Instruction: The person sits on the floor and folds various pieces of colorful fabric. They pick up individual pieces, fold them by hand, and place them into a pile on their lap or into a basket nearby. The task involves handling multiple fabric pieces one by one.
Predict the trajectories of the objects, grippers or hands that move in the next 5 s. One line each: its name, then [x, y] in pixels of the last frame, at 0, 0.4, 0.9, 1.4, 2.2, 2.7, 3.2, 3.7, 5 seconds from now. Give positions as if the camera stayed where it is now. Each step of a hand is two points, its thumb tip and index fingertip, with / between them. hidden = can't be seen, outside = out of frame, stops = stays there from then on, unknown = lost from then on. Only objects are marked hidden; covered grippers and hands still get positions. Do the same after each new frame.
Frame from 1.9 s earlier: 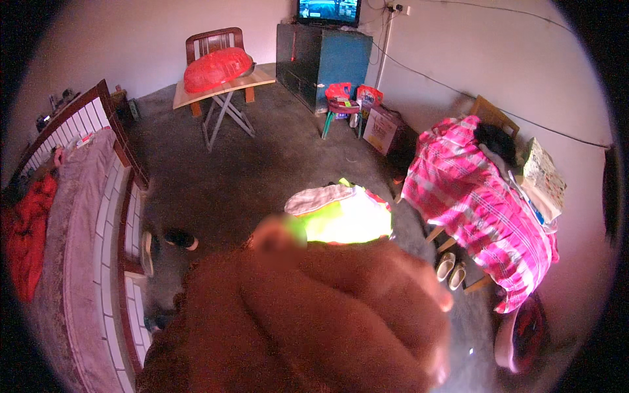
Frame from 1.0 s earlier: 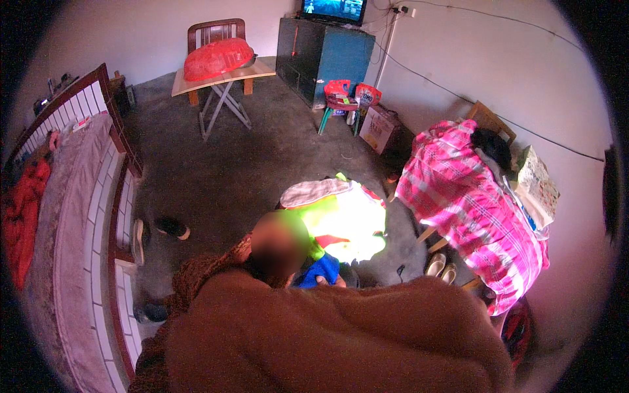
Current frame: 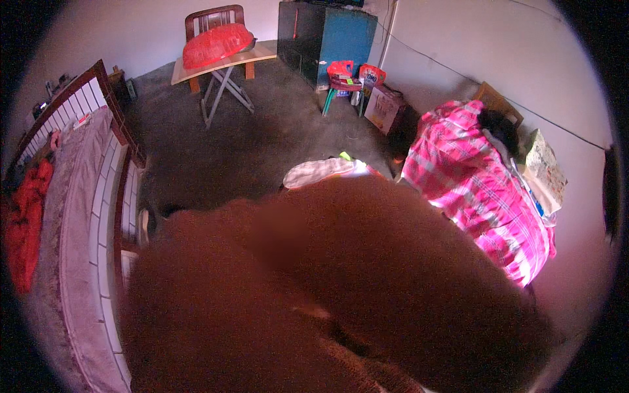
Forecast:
blue fabric piece: [323, 255] [320, 256] [325, 255] [326, 257] [344, 246] [340, 245] [331, 248] [329, 246] [320, 251]
neon green fabric piece: hidden [307, 287] [310, 287] [310, 287] [325, 271] [323, 272] [319, 279] [318, 281] [323, 284]
right hand: [323, 262]/[324, 254] [319, 262]/[320, 253] [323, 262]/[323, 253] [324, 264]/[324, 254] [346, 250]/[345, 238] [333, 253]/[335, 244] [322, 262]/[324, 249] [319, 265]/[321, 248] [320, 267]/[321, 251]

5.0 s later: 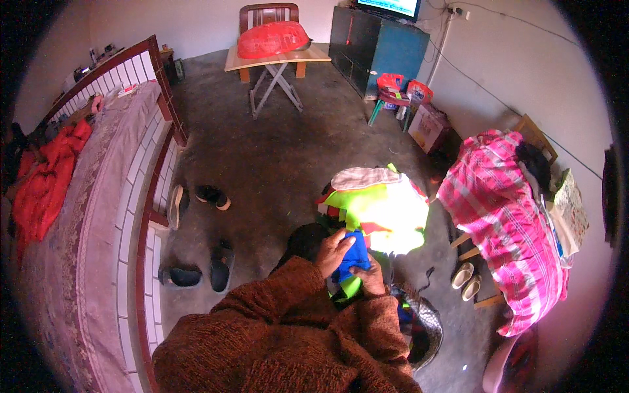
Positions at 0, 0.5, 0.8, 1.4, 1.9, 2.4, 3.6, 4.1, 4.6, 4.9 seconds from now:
blue fabric piece: [354, 253] [351, 254] [351, 250] [343, 238] [345, 239] [356, 246] [373, 257] [367, 263] [361, 257] [355, 253]
small red fabric piece: hidden hidden hidden hidden hidden hidden [333, 258] [336, 271] [334, 266] [330, 260]
neon green fabric piece: [350, 286] [352, 290] [355, 284] [362, 277] [360, 277] [359, 282] [368, 281] [362, 290] [363, 284] [356, 288]
left hand: [352, 239]/[354, 239] [348, 232]/[352, 232] [343, 227]/[348, 227] [331, 217]/[344, 217] [332, 215]/[339, 213] [350, 234]/[354, 230] [332, 248]/[337, 241] [358, 251]/[365, 257] [355, 254]/[354, 250] [354, 244]/[354, 239]
right hand: [351, 269]/[354, 254] [350, 274]/[352, 256] [358, 269]/[358, 255] [375, 264]/[374, 252] [378, 262]/[376, 260] [364, 264]/[362, 247] [386, 260]/[381, 256] [371, 270]/[367, 262] [370, 264]/[367, 253] [362, 265]/[359, 255]

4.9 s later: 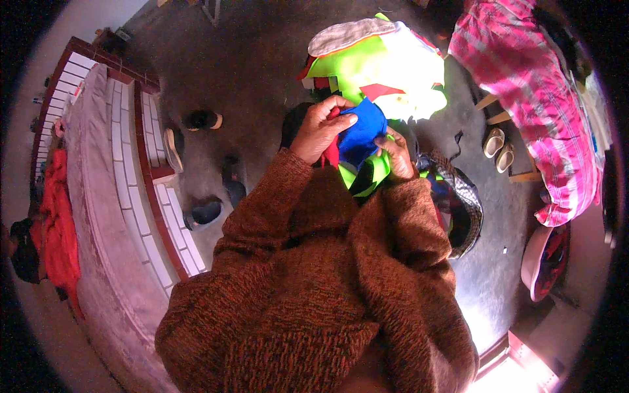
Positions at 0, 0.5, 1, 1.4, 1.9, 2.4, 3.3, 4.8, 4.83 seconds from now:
blue fabric piece: [362, 129] [375, 61] [370, 55] [361, 52] stops
small red fabric piece: [331, 145] [352, 92] [335, 82] [329, 102] [361, 117] [369, 134] [364, 129] [392, 52] [392, 52]
neon green fabric piece: [376, 172] [371, 172] [370, 172] [373, 170] [375, 164] [373, 164] [382, 155] stops
left hand: [356, 118]/[355, 111] [368, 47]/[366, 40] [339, 62]/[329, 51] [323, 79]/[316, 73] [357, 95]/[358, 83] [369, 113]/[373, 104] [362, 114]/[363, 102] [383, 87]/[382, 82] [381, 97]/[382, 91]
right hand: [376, 141]/[370, 129] [365, 144]/[361, 140] [364, 144]/[361, 141] [369, 141]/[366, 136] [373, 139]/[372, 120] [376, 131]/[373, 126] [404, 123]/[391, 120] [392, 127]/[388, 124] [392, 127]/[388, 124]

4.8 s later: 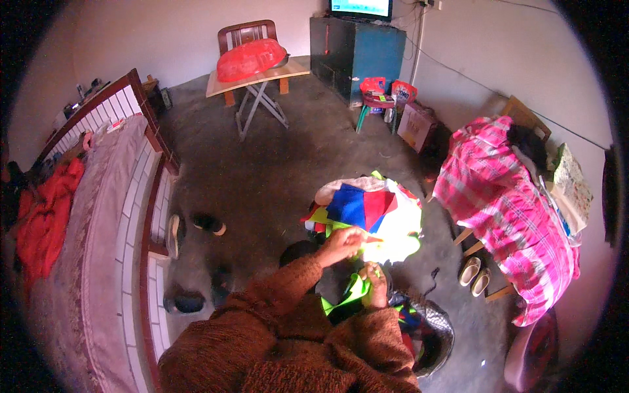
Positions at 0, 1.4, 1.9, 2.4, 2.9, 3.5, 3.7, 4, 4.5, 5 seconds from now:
neon green fabric piece: [356, 289] [348, 263] [352, 268] [355, 269] [347, 266] [381, 170] [365, 184] [369, 181] stops
left hand: [364, 243]/[365, 238] [340, 249]/[343, 247] [343, 252]/[346, 254] [347, 260]/[354, 254] [340, 256]/[347, 249] [374, 163]/[378, 158] [362, 170]/[361, 157] [376, 198]/[374, 178] stops
right hand: [370, 267]/[367, 265] [356, 272]/[363, 259] [362, 270]/[366, 257] [372, 264]/[367, 258] [366, 268]/[366, 259] [370, 268]/[366, 263] [371, 269]/[366, 263] [370, 269]/[365, 263] [425, 336]/[426, 334] [394, 356]/[408, 356]

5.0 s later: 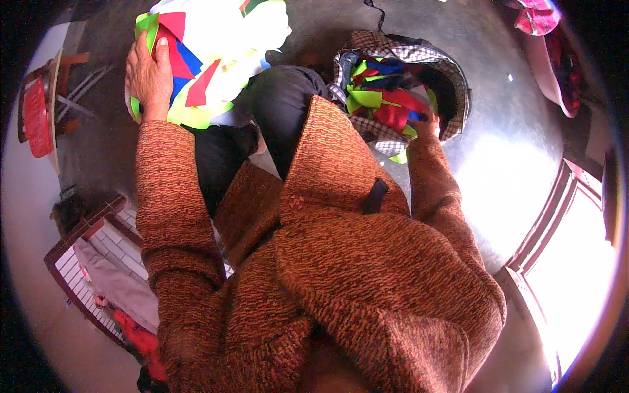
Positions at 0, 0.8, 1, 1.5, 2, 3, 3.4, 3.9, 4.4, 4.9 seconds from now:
long red fabric strip: [398, 110] [394, 105] [395, 105] [392, 106] [390, 112] [328, 118] [189, 185] [198, 193] [192, 208] [174, 229]
left hand: [165, 40]/[145, 31] [163, 41]/[144, 32] [163, 41]/[143, 32] [165, 43]/[145, 33] [165, 38]/[147, 28] [182, 44]/[153, 35] [199, 102]/[197, 78] [230, 126]/[231, 116] [151, 148]/[153, 129] [124, 176]/[122, 166]
right hand: [408, 120]/[423, 109] [387, 116]/[400, 106] [393, 116]/[403, 102] [395, 110]/[400, 102] [401, 107]/[405, 107] [412, 75]/[394, 29] [258, 105]/[248, 65] [250, 122]/[237, 85] [259, 107]/[251, 73] [265, 111]/[251, 87]

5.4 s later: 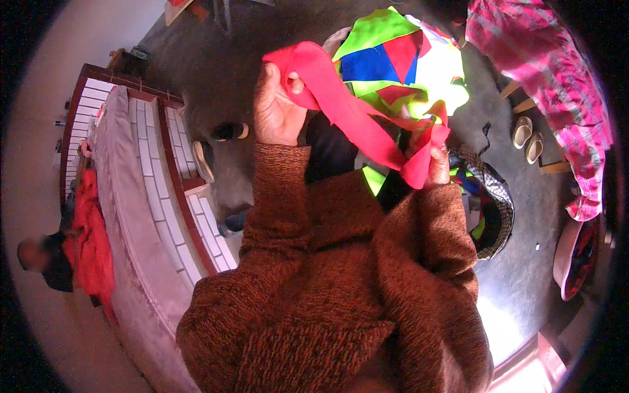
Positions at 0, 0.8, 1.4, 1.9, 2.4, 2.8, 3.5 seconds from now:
long red fabric strip: [359, 126] [343, 95] [328, 106] [380, 128] [450, 175] [456, 182] [459, 188]
left hand: [265, 68]/[278, 58] [221, 51]/[239, 31] [198, 63]/[208, 70] [264, 78]/[263, 78] [249, 74]/[249, 64] [315, 91]/[321, 81] [422, 163]/[424, 154]
right hand: [431, 147]/[424, 119] [436, 144]/[431, 126] [444, 142]/[436, 124] [486, 161]/[485, 157] [520, 188]/[516, 196] [519, 186]/[515, 194] [509, 194]/[506, 181]

